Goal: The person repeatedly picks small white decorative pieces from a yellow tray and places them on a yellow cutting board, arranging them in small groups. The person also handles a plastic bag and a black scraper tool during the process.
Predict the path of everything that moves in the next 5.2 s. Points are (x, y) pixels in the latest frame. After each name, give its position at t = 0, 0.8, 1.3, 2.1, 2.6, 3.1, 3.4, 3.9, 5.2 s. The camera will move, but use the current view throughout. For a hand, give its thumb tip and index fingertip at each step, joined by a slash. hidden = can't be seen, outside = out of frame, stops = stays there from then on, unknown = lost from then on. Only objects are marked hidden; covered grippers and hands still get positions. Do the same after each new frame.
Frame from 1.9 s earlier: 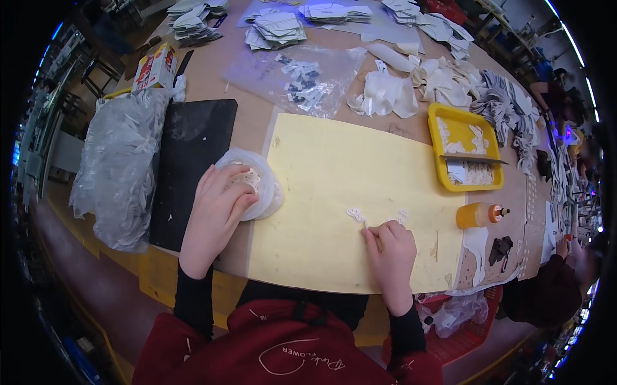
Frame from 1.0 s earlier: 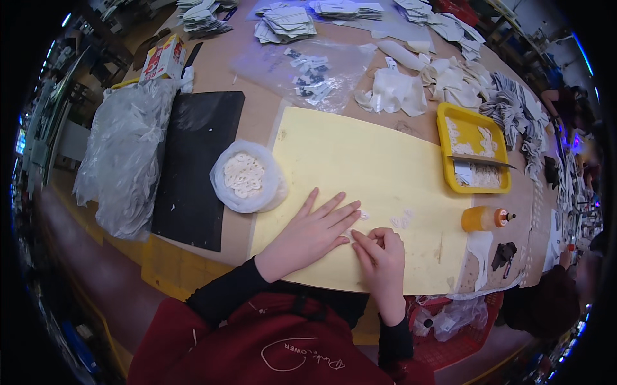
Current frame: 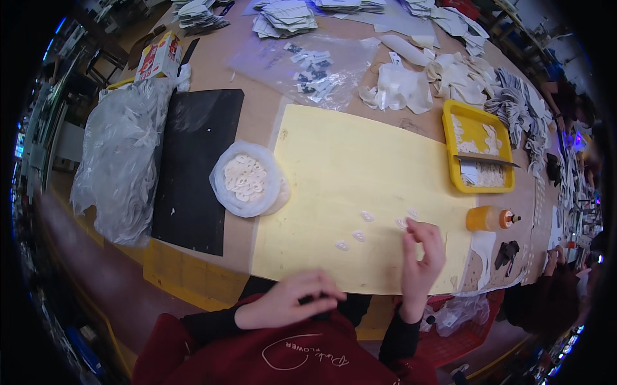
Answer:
plastic bag filled with white pieces: (248, 179) (248, 179) (248, 179) (248, 179) (251, 172) (330, 123) (363, 120) (332, 152) (281, 149)
left hand: (332, 306)/(341, 300) (319, 262)/(346, 278) (325, 271)/(334, 280) (224, 151)/(227, 144) (238, 145)/(231, 138) (317, 72)/(316, 33) (372, 35)/outside (320, 159)/(329, 100) (290, 134)/(294, 140)
right hand: (400, 236)/(404, 224) (372, 253)/(365, 223) (337, 320)/(327, 298) (381, 242)/(376, 230) (295, 147)/(300, 150) (394, 99)/(404, 92) (348, 128)/(425, 24) (350, 46)/(314, 49) (348, 118)/(336, 103)

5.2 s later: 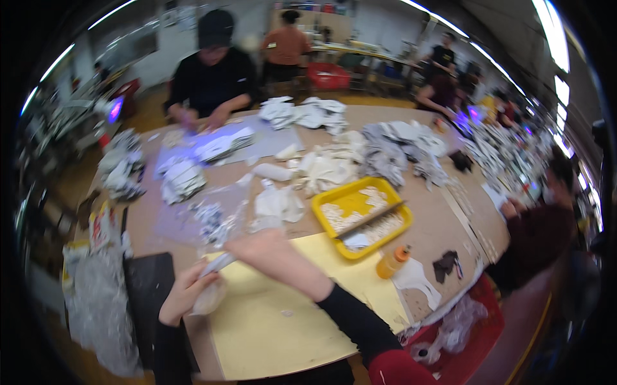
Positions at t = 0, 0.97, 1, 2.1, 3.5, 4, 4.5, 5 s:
plastic bag filled with white pieces: (207, 289) (232, 298) (235, 299) (225, 274) (237, 269) (236, 274) (243, 272) (217, 260)
left hand: (212, 276)/(217, 279) (242, 274)/(247, 272) (247, 278)/(253, 277) (229, 269)/(232, 265) (241, 271)/(235, 246) (243, 266)/(238, 248) (249, 268)/(247, 263) (214, 260)/(218, 251)
right hand: (241, 254)/(229, 247) (243, 267)/(237, 260) (246, 260)/(237, 252) (227, 262)/(229, 258) (244, 244)/(246, 250) (236, 259)/(237, 261) (244, 253)/(245, 253) (255, 246)/(244, 228)

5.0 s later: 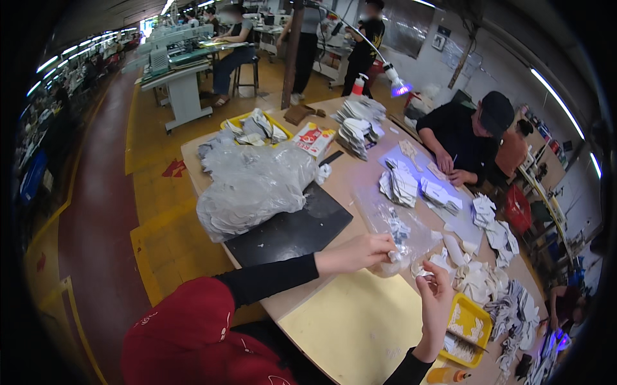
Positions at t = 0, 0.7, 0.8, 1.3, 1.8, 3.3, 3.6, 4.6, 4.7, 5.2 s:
plastic bag filled with white pieces: (388, 262) (258, 178) (260, 173) stops
empty translucent plastic bag: (323, 173) (323, 173) (323, 173) (315, 165) (436, 250) (445, 266) (464, 273) (431, 271) (432, 274) (425, 266)
left hand: (385, 259)/(394, 257) (253, 169)/(257, 162) (252, 170)/(256, 163) (322, 177)/(322, 175) (424, 246)/(422, 250) (424, 200)/(424, 190) (422, 291)/(422, 288) (430, 260)/(426, 261) (428, 265)/(424, 268) (427, 264)/(428, 256)
right hand: (418, 281)/(423, 264) (434, 288)/(438, 272) (440, 289)/(445, 274) (466, 296)/(472, 282) (413, 273)/(446, 250) (457, 275)/(451, 269) (477, 288)/(477, 278) (440, 280)/(449, 271) (438, 283)/(447, 274) (424, 284)/(427, 280)

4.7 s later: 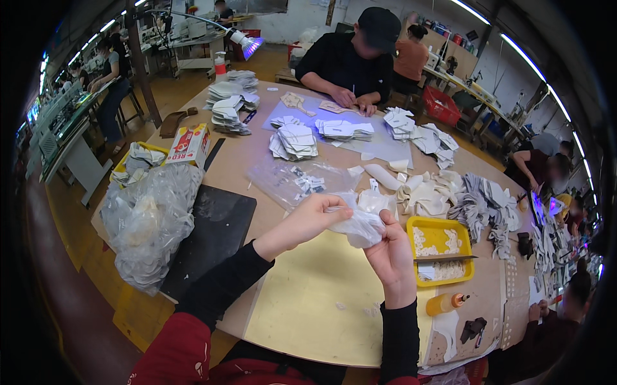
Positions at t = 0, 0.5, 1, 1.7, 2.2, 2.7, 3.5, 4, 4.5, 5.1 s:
empty translucent plastic bag: (359, 224) (348, 217) (350, 219) (359, 216) (359, 221) (354, 242) (358, 218) (359, 228) (355, 236) (331, 266)
left hand: (352, 214)/(350, 218) (347, 216)/(346, 206) (335, 211)/(347, 207) (338, 187)/(347, 200) (343, 219)/(347, 208) (341, 236)/(346, 230) (339, 218)/(350, 206) (328, 225)/(345, 219) (341, 237)/(353, 230) (326, 238)/(332, 233)
right hand: (375, 226)/(380, 212) (365, 229)/(366, 224) (380, 222)/(375, 205) (383, 215)/(379, 205) (368, 234)/(372, 203) (375, 237)/(361, 229) (367, 220)/(369, 202) (381, 230)/(374, 222) (361, 246)/(361, 232) (429, 254)/(432, 246)

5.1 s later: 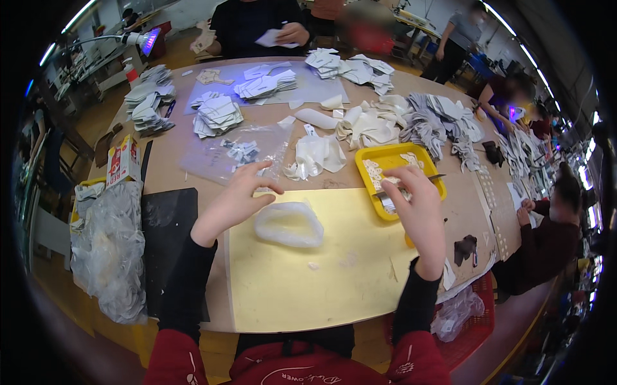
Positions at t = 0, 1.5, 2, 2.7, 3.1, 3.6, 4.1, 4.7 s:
long black scraper blade: (405, 186) (407, 175) (405, 174) (404, 172) (398, 177) (398, 175) stops
small white paper label: (389, 204) (387, 207) (429, 190) (448, 218) stops
left hand: (272, 202)/(278, 194) (369, 184)/(368, 184) (369, 185)/(367, 184) (369, 182)/(368, 180) (368, 183)/(366, 182) (368, 181)/(368, 180) stops
right hand: (387, 186)/(387, 177) (391, 214)/(385, 203) (429, 194)/(425, 185) (437, 185)/(443, 160) (422, 174)/(419, 171) (423, 173)/(420, 169) stops

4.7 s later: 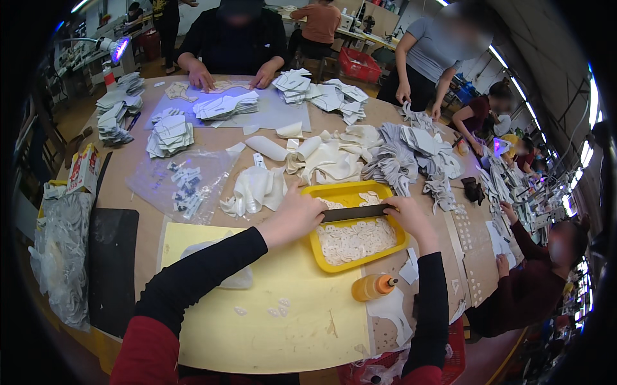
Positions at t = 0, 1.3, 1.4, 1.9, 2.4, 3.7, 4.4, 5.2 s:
orange glue bottle: (372, 287) (372, 287) (372, 287) (403, 286) (398, 289) stops
small white decorative piece: (240, 311) (240, 311) (241, 312) (248, 320) (255, 328) (250, 328) (251, 321) (251, 321)
small white decorative piece: (283, 304) (283, 304) (283, 304) (283, 304) (285, 305) hidden (284, 317) (284, 317)
left hand: (319, 217)/(318, 216) (260, 270)/(271, 252) (248, 312)/(260, 296) (263, 349)/(268, 329) (244, 339)/(254, 330) (242, 334)/(248, 325) (250, 342)/(255, 322) (249, 338)/(255, 327)
right hand: (385, 212)/(383, 205) (433, 277)/(452, 243) (402, 296)/(436, 261) (398, 290)/(433, 274) (293, 310)/(297, 299) (271, 326)/(272, 314) (342, 254)/(343, 249) (347, 245)/(348, 236)

